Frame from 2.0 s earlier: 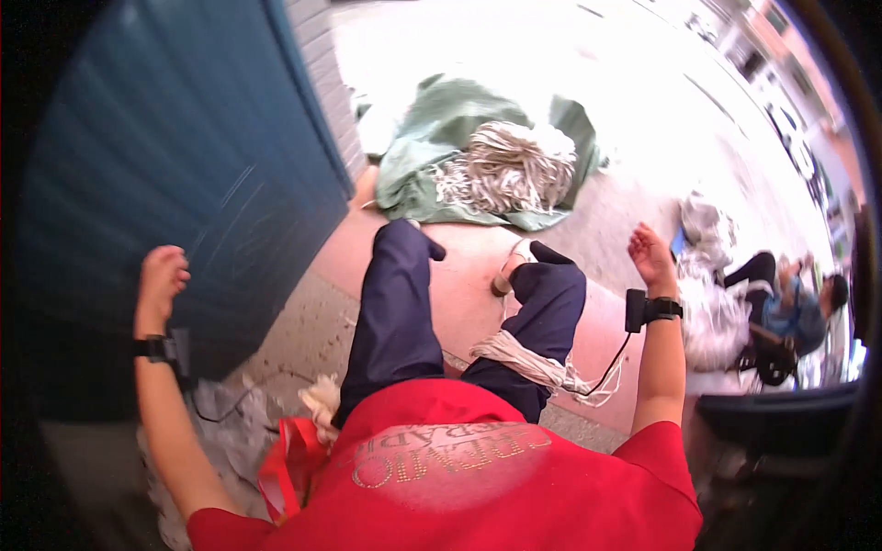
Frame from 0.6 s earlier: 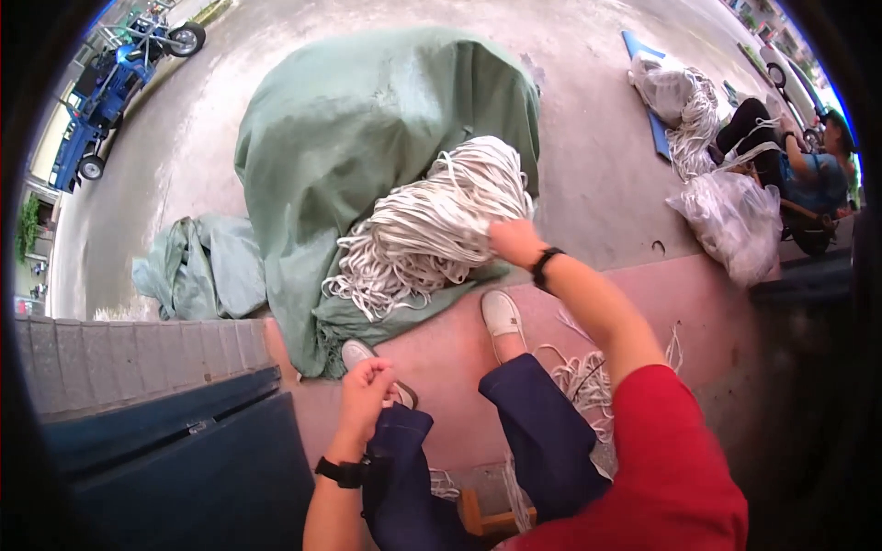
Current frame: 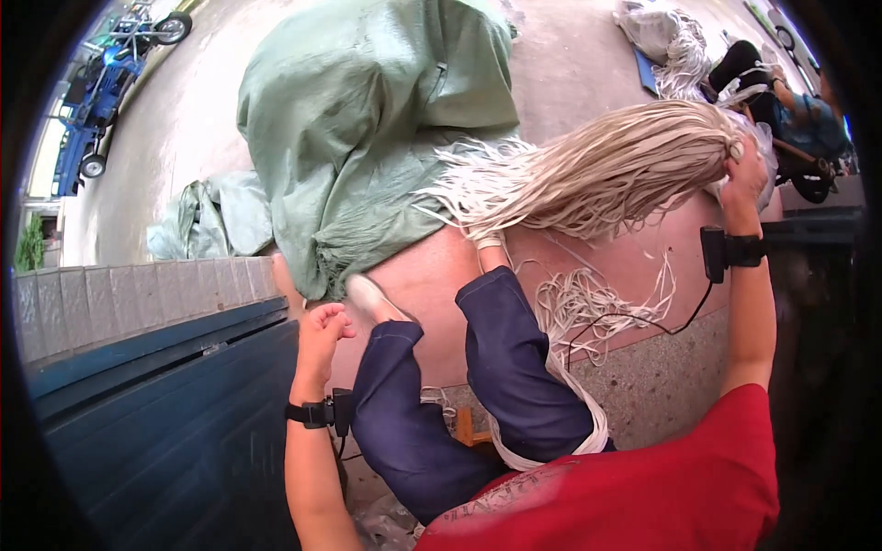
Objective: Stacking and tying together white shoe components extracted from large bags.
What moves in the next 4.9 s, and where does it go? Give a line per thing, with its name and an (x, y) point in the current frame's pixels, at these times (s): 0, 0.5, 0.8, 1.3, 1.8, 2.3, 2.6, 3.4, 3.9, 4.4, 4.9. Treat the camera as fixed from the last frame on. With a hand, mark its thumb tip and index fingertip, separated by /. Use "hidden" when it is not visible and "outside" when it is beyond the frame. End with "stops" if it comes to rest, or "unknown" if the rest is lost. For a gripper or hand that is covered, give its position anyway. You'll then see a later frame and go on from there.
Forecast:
large bundle of white cords: (599, 172) (563, 186) (573, 194) stops
large green woven sack: (375, 117) (375, 117) (379, 113) (317, 135) (320, 165) (228, 422) (239, 399) (286, 217) (332, 181) (345, 169) (343, 199)
left hand: (342, 313)/(343, 308) (319, 268)/(300, 263) (318, 280)/(305, 275) (263, 343)/(273, 322) (305, 497)/(289, 468) unknown
right hand: (733, 137)/(729, 139) (579, 262)/(586, 256) (540, 223)/(541, 207) (390, 145)/(401, 157) (408, 90)/(385, 103) unknown

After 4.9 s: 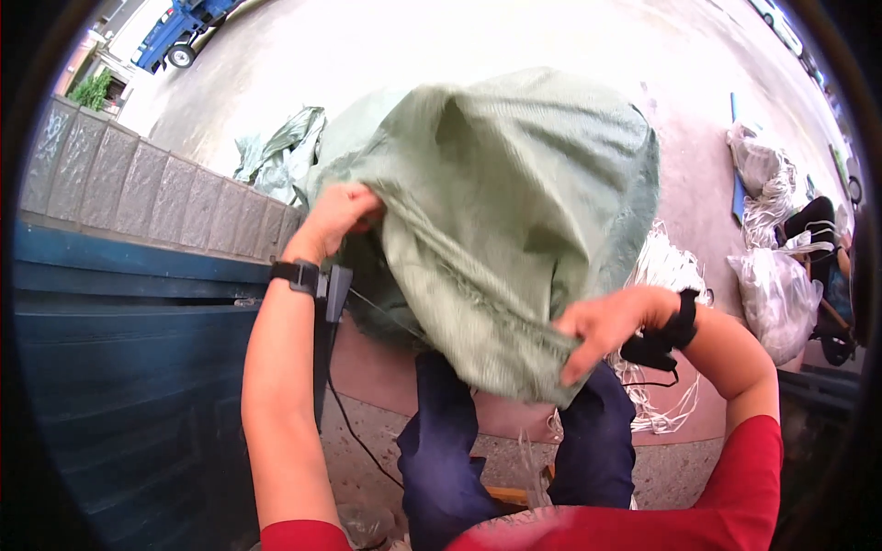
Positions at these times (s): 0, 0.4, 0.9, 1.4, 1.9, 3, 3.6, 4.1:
large green woven sack: (496, 220) (518, 182) (501, 207) (499, 199) (498, 198) (466, 189) (495, 179) (495, 179)
clear plastic bag of white cords: hidden hidden hidden (486, 254) (486, 254) (486, 254) (472, 232) (446, 303)
left hand: (379, 201)/(382, 207) (367, 99)/(373, 95) (414, 171)/(397, 129) (447, 204)/(433, 181) (340, 148)/(344, 143) (347, 198)/(344, 191) (392, 177)/(378, 180) (408, 182)/(395, 191)
right hand: (569, 382)/(560, 375) (681, 77)/(679, 78) (540, 189)/(545, 171) (543, 305)/(528, 278) (581, 132)/(586, 133) (551, 213)/(556, 224) (535, 217)/(534, 208) (481, 407)/(477, 400)

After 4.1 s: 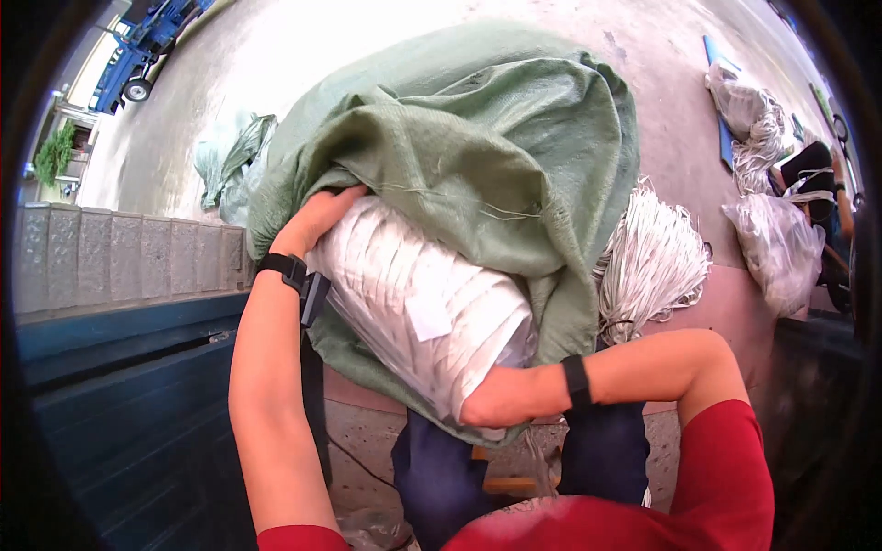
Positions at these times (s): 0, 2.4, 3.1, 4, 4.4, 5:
large green woven sack: (462, 158) (371, 232) (413, 228) (425, 234) (432, 184) (432, 184)
clear plastic bag of white cords: (420, 303) (381, 381) (433, 375) (453, 358) (448, 359) (460, 356)
left hand: (357, 182)/(349, 192) (115, 314)/(95, 280) (379, 383)/(376, 385) (333, 333)/(323, 330) (359, 337)/(356, 349) (398, 323)/(412, 326)
right hand: (470, 411)/(465, 403) (685, 150)/(752, 69) (487, 379)/(473, 362) (521, 287)/(530, 287) (498, 284)/(519, 291) (511, 288)/(519, 297)

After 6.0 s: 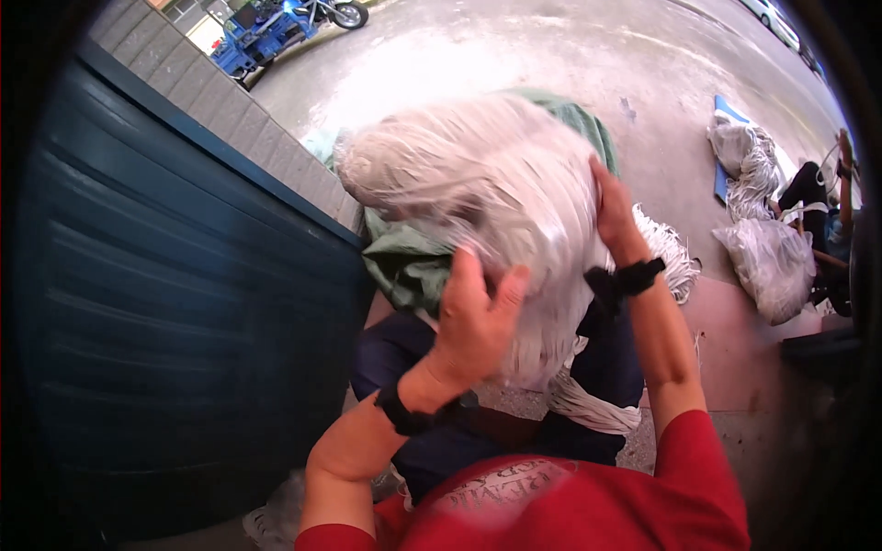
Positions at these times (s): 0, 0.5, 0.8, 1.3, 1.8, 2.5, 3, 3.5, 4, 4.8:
clear plastic bag of white cords: (489, 214) (513, 246) (506, 260) (517, 272) (510, 278) (500, 336) (512, 343) (510, 342) (507, 333) (528, 328)
left hand: (513, 273)/(491, 254) (464, 319)/(467, 314) (471, 255)/(471, 248) (523, 253)/(517, 236) (498, 257)/(498, 256) (461, 339)/(454, 342) (464, 363)/(458, 364) (542, 363)/(548, 345) (536, 328)/(536, 326) (552, 355)/(560, 332)
right hand: (589, 161)/(571, 167) (499, 247)/(505, 249) (496, 297)/(502, 294) (500, 319)/(502, 316) (559, 248)/(558, 242) (563, 316)/(557, 312) (575, 396)/(571, 388) (586, 374)/(581, 365) (546, 373)/(559, 360) (566, 339)/(574, 316)

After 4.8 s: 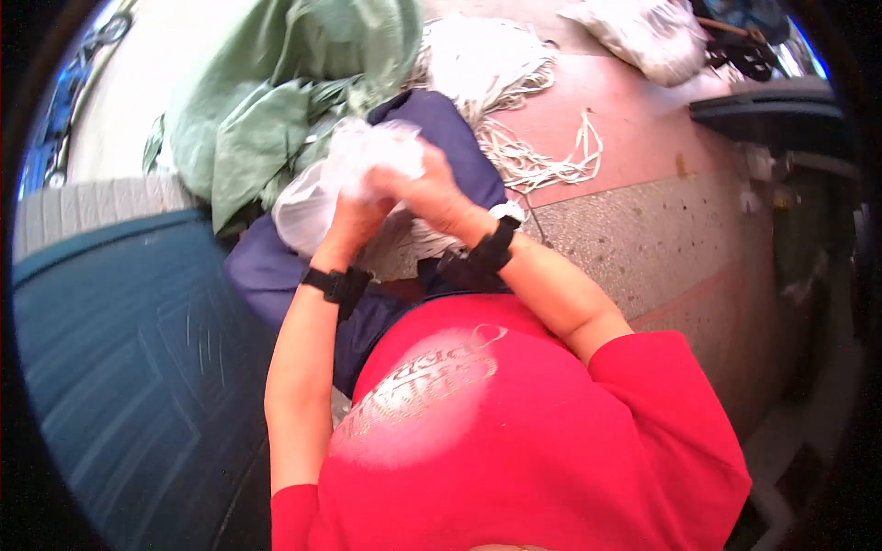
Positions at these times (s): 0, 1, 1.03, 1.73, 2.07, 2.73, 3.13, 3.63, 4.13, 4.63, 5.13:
clear plastic bag of white cords: (345, 186) (366, 182) (364, 184) (339, 183) (336, 186) (325, 185) stops
left hand: (396, 196)/(392, 169) (398, 212)/(398, 201) (396, 211)/(395, 202) (400, 209)/(387, 197) (396, 210)/(381, 207) (385, 210)/(374, 211) (383, 208)/(376, 208) (383, 216)/(373, 211) (383, 219)/(374, 217) stops
right hand: (373, 175)/(373, 145) (431, 154)/(413, 154) (429, 151)/(413, 153) (414, 123)/(402, 135) (418, 127)/(404, 137) (403, 132)/(384, 141) (407, 130)/(402, 137) (399, 132)/(380, 142) (409, 137)/(394, 147) (422, 132)/(406, 144) (415, 134)/(406, 156)

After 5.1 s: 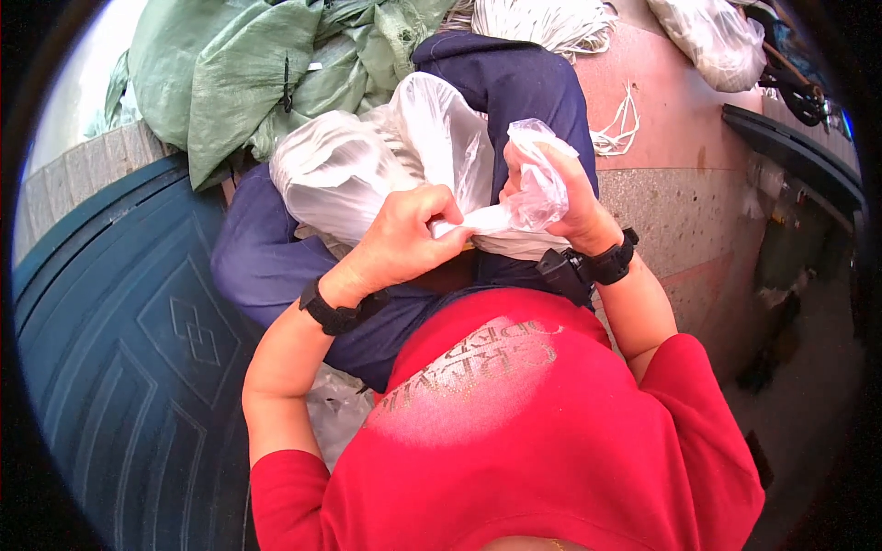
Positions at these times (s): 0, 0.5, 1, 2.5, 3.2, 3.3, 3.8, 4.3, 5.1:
clear plastic bag of white cords: (386, 163) (399, 167) (411, 224) hidden (398, 306) (364, 292) (345, 215) (345, 83) (336, 89)
left hand: (465, 232)/(449, 223) (398, 207)/(388, 190) (463, 196)/(432, 125) (201, 287)/(203, 268) (284, 204)/(303, 159) (292, 211)/(309, 173) (338, 171)/(356, 153) (338, 137)/(363, 127) (327, 127)/(351, 123)
right hand: (537, 135)/(510, 154) (668, 110)/(627, 99) unknown

